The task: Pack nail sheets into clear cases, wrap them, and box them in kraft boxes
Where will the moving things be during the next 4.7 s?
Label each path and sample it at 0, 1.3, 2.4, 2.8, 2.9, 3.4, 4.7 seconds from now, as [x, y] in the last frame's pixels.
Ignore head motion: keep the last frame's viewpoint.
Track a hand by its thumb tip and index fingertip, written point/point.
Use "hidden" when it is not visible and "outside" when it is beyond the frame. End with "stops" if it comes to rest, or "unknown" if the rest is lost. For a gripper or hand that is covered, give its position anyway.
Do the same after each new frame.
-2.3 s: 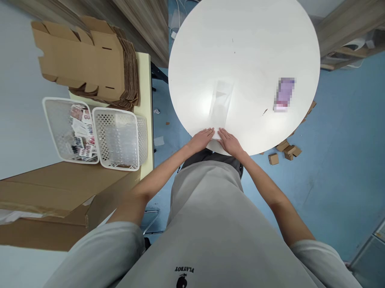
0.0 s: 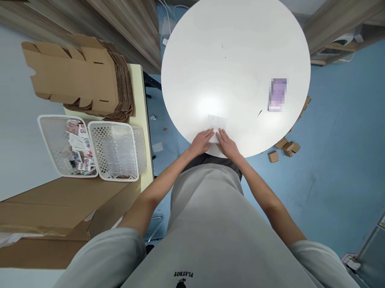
white foam-wrapped case: [216, 129] [214, 121] [187, 87] [187, 87] [187, 87] [187, 87] hidden
flat kraft box blank: [72, 75] [72, 75] [72, 75] [74, 74] [75, 74] [61, 70] [232, 113]
left hand: [210, 143]/[216, 133] [209, 124]/[207, 119] [144, 82]/[132, 74] unknown
right hand: [218, 143]/[214, 133] [219, 124]/[220, 123] [199, 94]/[201, 100] [188, 105]/[191, 113] [189, 106]/[192, 113] [197, 114]/[199, 120] [255, 124]/[259, 121]

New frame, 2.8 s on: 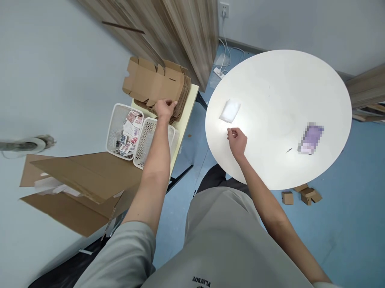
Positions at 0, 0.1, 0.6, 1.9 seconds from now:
flat kraft box blank: [155, 84] [155, 83] [151, 81] [263, 144]
right hand: [229, 127]/[228, 133] [230, 128]/[229, 134] [237, 137]/[235, 142] [283, 159]/[287, 158]

